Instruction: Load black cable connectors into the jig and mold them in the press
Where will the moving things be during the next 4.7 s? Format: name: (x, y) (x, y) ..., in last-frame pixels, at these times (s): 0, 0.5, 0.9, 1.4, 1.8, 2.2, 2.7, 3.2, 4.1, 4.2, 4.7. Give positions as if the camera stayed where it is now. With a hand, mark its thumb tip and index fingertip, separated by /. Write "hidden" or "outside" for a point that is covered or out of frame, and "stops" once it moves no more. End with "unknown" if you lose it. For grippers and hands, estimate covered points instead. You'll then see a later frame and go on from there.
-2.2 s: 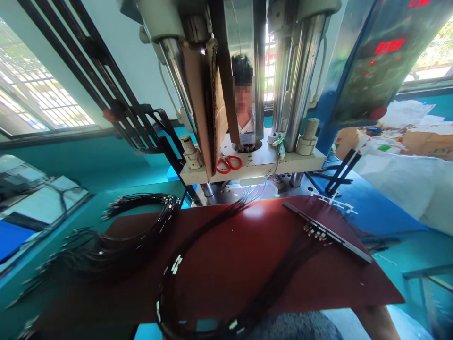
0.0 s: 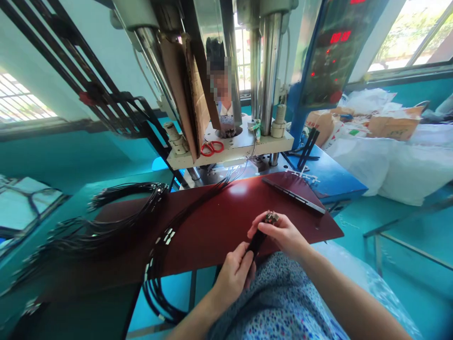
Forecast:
bundle of black cables with connectors: (255, 244) (254, 244) (250, 236) (248, 232) (255, 233) (248, 233) (254, 234) (252, 235) (248, 239) (248, 239) (234, 237)
long metal jig bar: (295, 196) (295, 196) (288, 196) (279, 204) (262, 205) (263, 204) (261, 205) (259, 208) (261, 208) (261, 209) (264, 205)
left hand: (255, 248)/(259, 254) (268, 239)/(268, 245) (266, 227)/(260, 233) (265, 222)/(257, 229) (271, 225)/(270, 230) (266, 220)/(265, 226) (270, 223)/(268, 230) (272, 223)/(266, 229) (266, 217)/(264, 222) (265, 217)/(264, 222) (244, 205)/(242, 210)
right hand: (260, 223)/(255, 222) (250, 219)/(238, 213) (278, 203)/(271, 197) (282, 214)/(281, 214) (270, 212)/(262, 209) (270, 212)/(264, 209) (270, 215)/(265, 206) stops

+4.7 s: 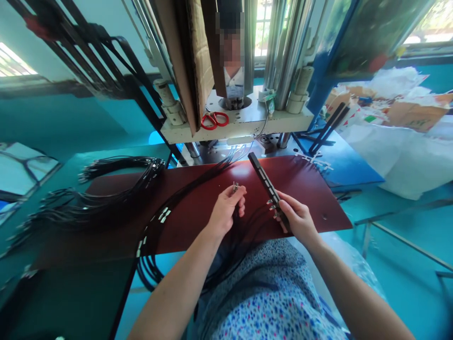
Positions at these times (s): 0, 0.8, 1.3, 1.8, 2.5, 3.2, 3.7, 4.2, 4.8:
bundle of black cables with connectors: (236, 222) (246, 232) (242, 228) (243, 230) (241, 229) (241, 228) (236, 229) (239, 229) (241, 221)
long metal jig bar: (270, 190) (259, 199) (266, 195) (262, 199) (265, 199) (264, 200) (265, 199) (264, 201) (261, 192)
left hand: (250, 190)/(246, 195) (264, 205)/(255, 207) (247, 190)/(247, 195) (255, 194)/(249, 202) (248, 193)/(243, 203) (245, 190)/(242, 202) (228, 184)/(225, 190) (239, 193)/(236, 194) (240, 174)/(239, 178)
right hand: (279, 201)/(272, 191) (269, 210)/(262, 197) (275, 204)/(268, 195) (271, 207)/(264, 198) (273, 207)/(265, 199) (269, 209)/(263, 200) (271, 208)/(264, 199) (270, 209)/(263, 201) (268, 206)/(264, 197)

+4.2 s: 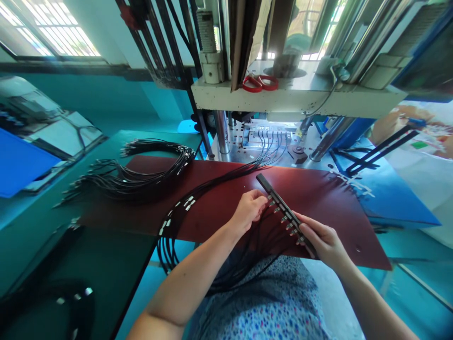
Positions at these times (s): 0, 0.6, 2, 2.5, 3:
bundle of black cables with connectors: (258, 236) (258, 227) stops
long metal jig bar: (286, 212) (284, 203) (285, 211) stops
bundle of black cables with white labels: (196, 194) (196, 194) (211, 179) (275, 196) (290, 226)
long metal jig bar: (272, 129) (272, 129) hidden (279, 143) (299, 163)
left hand: (268, 201)/(264, 201) (269, 181)/(267, 184) (254, 169)/(257, 166) (297, 186)/(301, 196) (308, 227)/(300, 239)
right hand: (299, 225)/(289, 214) (295, 221)/(290, 209) (300, 108)/(297, 110) (317, 141)/(313, 144) (346, 169)/(342, 171)

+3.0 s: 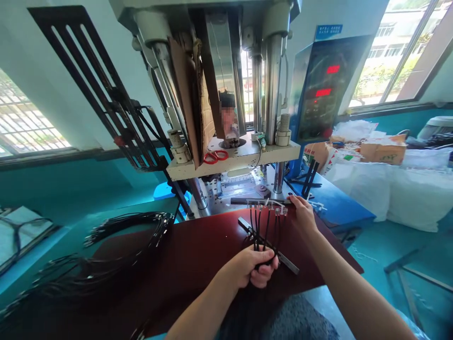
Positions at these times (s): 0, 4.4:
bundle of black cables with connectors: (248, 288) (249, 226)
long metal jig bar: (259, 201) (286, 223)
left hand: (276, 255)/(275, 270) (245, 210)/(243, 209)
right hand: (289, 196)/(290, 198) (253, 180)/(248, 182)

